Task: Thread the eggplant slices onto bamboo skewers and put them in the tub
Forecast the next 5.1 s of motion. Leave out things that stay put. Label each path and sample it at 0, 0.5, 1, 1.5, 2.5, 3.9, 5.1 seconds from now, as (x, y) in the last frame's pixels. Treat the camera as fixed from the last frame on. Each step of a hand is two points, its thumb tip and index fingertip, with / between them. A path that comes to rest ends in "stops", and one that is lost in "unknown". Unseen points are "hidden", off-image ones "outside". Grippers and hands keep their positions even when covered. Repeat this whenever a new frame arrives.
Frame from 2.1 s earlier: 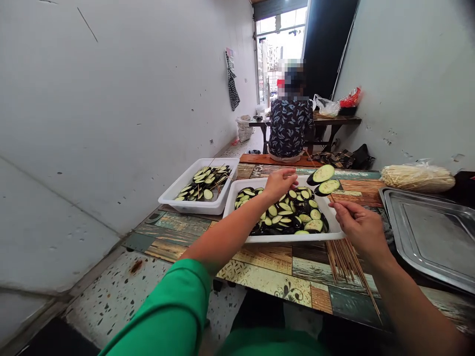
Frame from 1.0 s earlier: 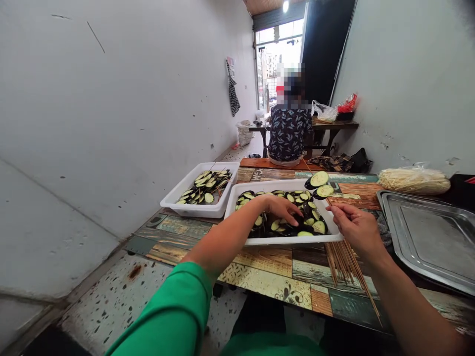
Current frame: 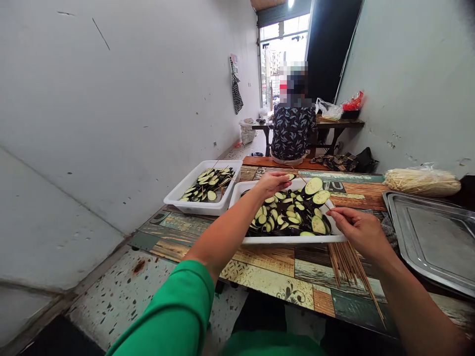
small eggplant slice: (289, 176) (284, 176) (282, 170) (286, 168) (287, 168) (297, 175) (313, 175)
left hand: (292, 178)/(289, 175) (293, 179)/(290, 171) (284, 169)/(283, 168) (283, 169)/(281, 169) (285, 167)/(279, 169) (298, 174)/(290, 178) unknown

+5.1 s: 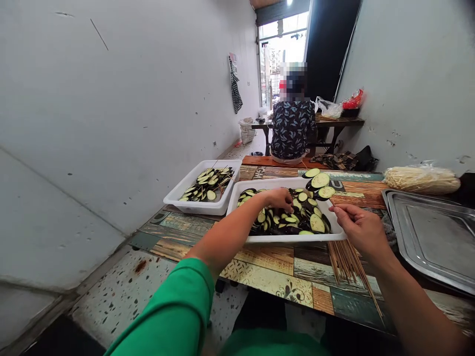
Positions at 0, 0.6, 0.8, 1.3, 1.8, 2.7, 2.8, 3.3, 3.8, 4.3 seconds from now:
bamboo skewer with eggplant slices: (321, 183) (322, 183) (321, 181) (315, 188) (311, 191) stops
small eggplant slice: (312, 173) (314, 172) (313, 171) (305, 179) (302, 184) stops
oval eggplant slice: hidden hidden hidden (291, 183) (284, 172) (285, 183) (284, 185) (284, 170) stops

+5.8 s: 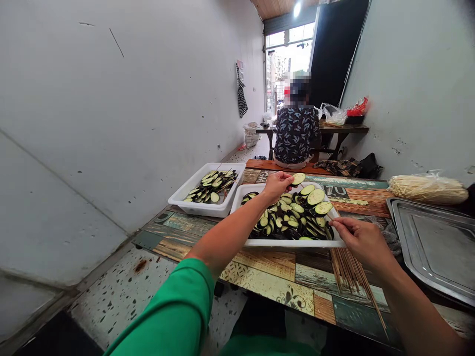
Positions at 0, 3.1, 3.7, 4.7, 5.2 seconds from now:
bamboo skewer with eggplant slices: (315, 198) (209, 187) stops
bamboo skewer: hidden hidden (339, 217) (325, 213) (324, 214)
large eggplant slice: hidden hidden (316, 212) (298, 186) (298, 185)
left hand: (295, 178)/(293, 179) (304, 220)/(315, 217) (320, 212)/(318, 217) (293, 183)/(296, 185) (294, 182)/(296, 183)
right hand: (335, 223)/(328, 225) (332, 235)/(334, 240) (340, 224)/(339, 232) (332, 224)/(323, 214) (332, 224)/(322, 217)

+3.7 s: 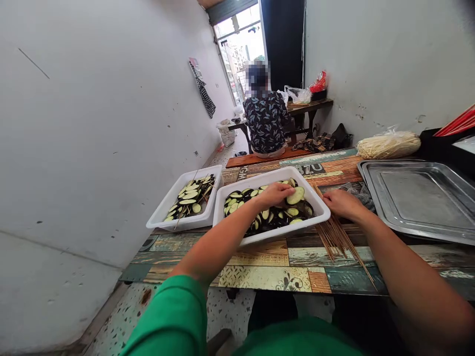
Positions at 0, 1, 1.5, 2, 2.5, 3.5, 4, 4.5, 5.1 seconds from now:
bamboo skewer: (319, 193) (303, 194) (301, 195) (302, 197) (302, 197) (300, 195) (301, 195) (299, 196) (297, 197)
large eggplant slice: (295, 195) (274, 174) (274, 173) (277, 174) (279, 175) (278, 172) (278, 169) (276, 170) (268, 166)
left hand: (299, 193)/(299, 199) (269, 172)/(273, 173) (269, 171)/(272, 172) (272, 170)/(269, 174) (277, 172)/(272, 176) (274, 167)/(274, 170) (273, 167)/(273, 167) (270, 166)/(270, 167) (263, 165)/(264, 165)
right hand: (321, 199)/(323, 206) (310, 202)/(302, 195) (310, 203)/(301, 198) (310, 203)/(301, 199) (309, 204)/(301, 199) (306, 204)/(298, 197) (306, 200)/(299, 197) (308, 205)/(300, 197) (306, 205)/(299, 200)

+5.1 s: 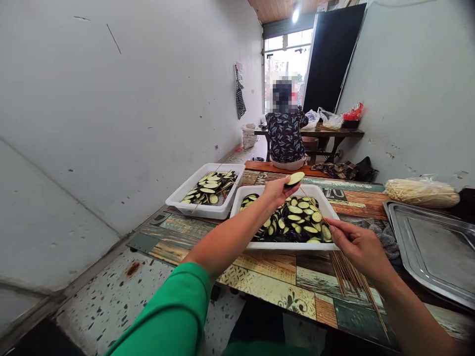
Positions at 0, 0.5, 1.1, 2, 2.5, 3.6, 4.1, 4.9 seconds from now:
bamboo skewer: (321, 218) (322, 217) (324, 216) (324, 217) (324, 216) (328, 206) stops
large eggplant slice: (295, 179) (300, 183) (309, 187) (302, 185) (305, 185) (330, 203) (332, 203) (330, 207)
left hand: (291, 177)/(292, 177) (296, 180)/(298, 180) (305, 185)/(305, 184) (297, 181)/(298, 181) (301, 183)/(301, 182) (325, 198)/(326, 200) (325, 197)/(326, 201) (302, 192)/(300, 192)
right hand: (330, 228)/(321, 221) (330, 227)/(321, 219) (331, 226)/(321, 219) (330, 226)/(321, 220) (329, 226)/(320, 219) (333, 219)/(326, 215) (335, 218)/(324, 216) (337, 221)/(327, 217)

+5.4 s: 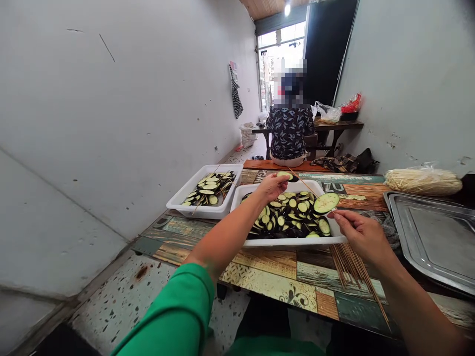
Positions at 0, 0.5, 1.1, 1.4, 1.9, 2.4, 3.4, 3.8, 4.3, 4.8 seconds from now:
bamboo skewer: (319, 199) (319, 200) (318, 201) (319, 202) (320, 203) (321, 203) (331, 193) (329, 195) (323, 200) (321, 202)
large eggplant slice: (326, 204) (325, 205) (325, 207) (326, 208) (326, 209) (327, 209) (335, 198) (333, 199) (327, 205) (326, 206)
medium eggplant slice: (286, 176) (287, 175) (285, 172) (286, 171) (292, 175) (294, 176) (326, 183) (324, 185) (316, 192) (314, 194)
small eggplant slice: hidden hidden hidden hidden hidden hidden hidden (297, 201) (289, 180) (285, 178)
left hand: (291, 177)/(285, 175) (287, 176)/(288, 176) (283, 170)/(283, 172) (284, 169)/(283, 172) (291, 173)/(288, 175) (294, 177)/(290, 178) (306, 212)/(306, 206) (301, 206)/(298, 204) (288, 180)/(289, 176) (286, 177)/(287, 173)

